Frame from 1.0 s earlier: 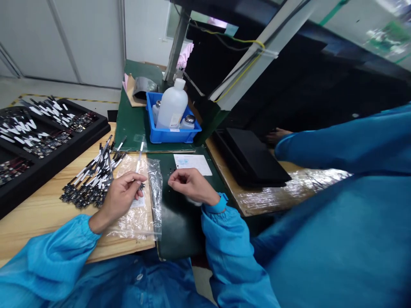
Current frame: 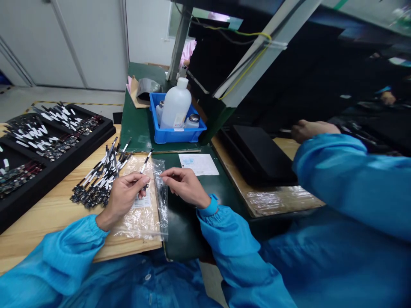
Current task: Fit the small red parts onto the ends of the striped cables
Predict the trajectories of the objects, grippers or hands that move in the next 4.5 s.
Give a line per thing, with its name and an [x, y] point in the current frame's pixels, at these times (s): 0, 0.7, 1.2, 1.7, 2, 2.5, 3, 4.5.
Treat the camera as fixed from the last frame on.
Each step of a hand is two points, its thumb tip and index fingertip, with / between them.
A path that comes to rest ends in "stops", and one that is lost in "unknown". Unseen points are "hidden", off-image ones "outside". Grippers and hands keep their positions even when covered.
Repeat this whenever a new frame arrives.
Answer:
small red part: [161, 176] [158, 180] [154, 184] stops
left hand: [150, 178]/[149, 182] [150, 180]/[151, 182] [153, 185]/[153, 186] [150, 180]/[148, 173] [150, 180]/[147, 171] [152, 181]/[147, 172] [152, 182]/[147, 172] [151, 183]/[149, 186]
right hand: [161, 178]/[159, 178] [157, 181]/[158, 184] [156, 185]/[155, 188] [156, 181]/[156, 184] stops

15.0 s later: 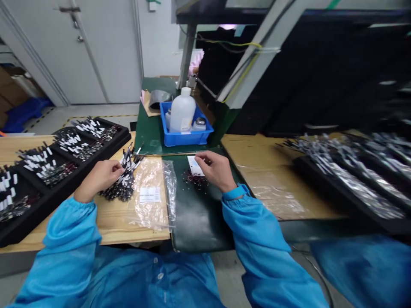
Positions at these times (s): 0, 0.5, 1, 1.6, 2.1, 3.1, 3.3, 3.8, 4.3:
black-and-white striped cable: hidden hidden hidden hidden [124, 163] [147, 162] [152, 162] [159, 165] [164, 168]
left hand: [124, 170]/[122, 174] [129, 169]/[129, 173] [138, 180]/[131, 180] [130, 168]/[131, 174] [125, 157]/[125, 159] unknown
right hand: [198, 157]/[196, 158] [198, 161]/[197, 162] [197, 162]/[197, 163] [194, 162]/[196, 162] [200, 160]/[199, 162] [198, 174]/[197, 174] [194, 169]/[194, 172] [178, 181]/[178, 183] [177, 182]/[178, 183]

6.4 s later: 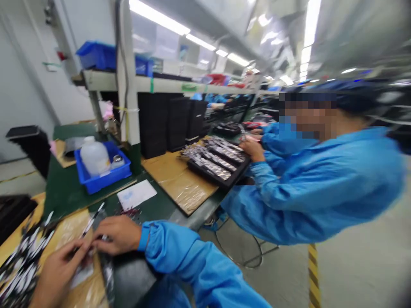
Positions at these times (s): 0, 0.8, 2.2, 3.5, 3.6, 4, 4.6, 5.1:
black-and-white striped cable: [89, 225] [74, 225] [77, 227] [81, 224] [82, 224] [82, 223] [73, 229] [70, 228]
left hand: [94, 247]/[93, 249] [84, 234]/[73, 229] [87, 237]/[85, 236] [90, 239]/[86, 239] [90, 239]/[86, 239] [91, 238]/[87, 239] [84, 238]/[89, 232] [79, 235]/[82, 229]
right hand: [91, 247]/[90, 243] [94, 232]/[94, 236] [94, 236]/[95, 239] [94, 237]/[98, 241] [94, 236]/[98, 240] [95, 236]/[97, 240] [95, 231]/[98, 234] [101, 223]/[100, 214]

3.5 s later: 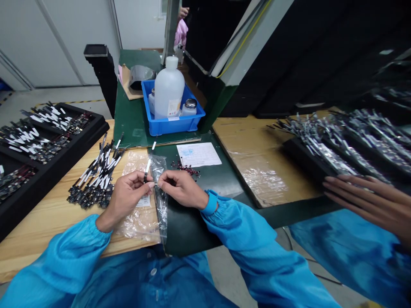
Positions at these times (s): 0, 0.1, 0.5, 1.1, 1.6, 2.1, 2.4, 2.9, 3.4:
black-and-white striped cable: [148, 166] [148, 166] [149, 165] [142, 168] [140, 166] [139, 171] [135, 176] [132, 180] [131, 177]
left hand: [157, 185]/[151, 181] [156, 185]/[151, 182] [156, 184]/[151, 181] [152, 182]/[154, 177] [148, 177]/[149, 171] [156, 188]/[159, 178] [157, 191]/[161, 181] stops
right hand: [159, 184]/[161, 188] [159, 183]/[161, 188] [159, 183]/[161, 188] [161, 179]/[162, 183] [168, 174]/[170, 166] [165, 177]/[167, 168] [166, 179]/[168, 166] [168, 179]/[168, 168] [167, 178]/[164, 171]

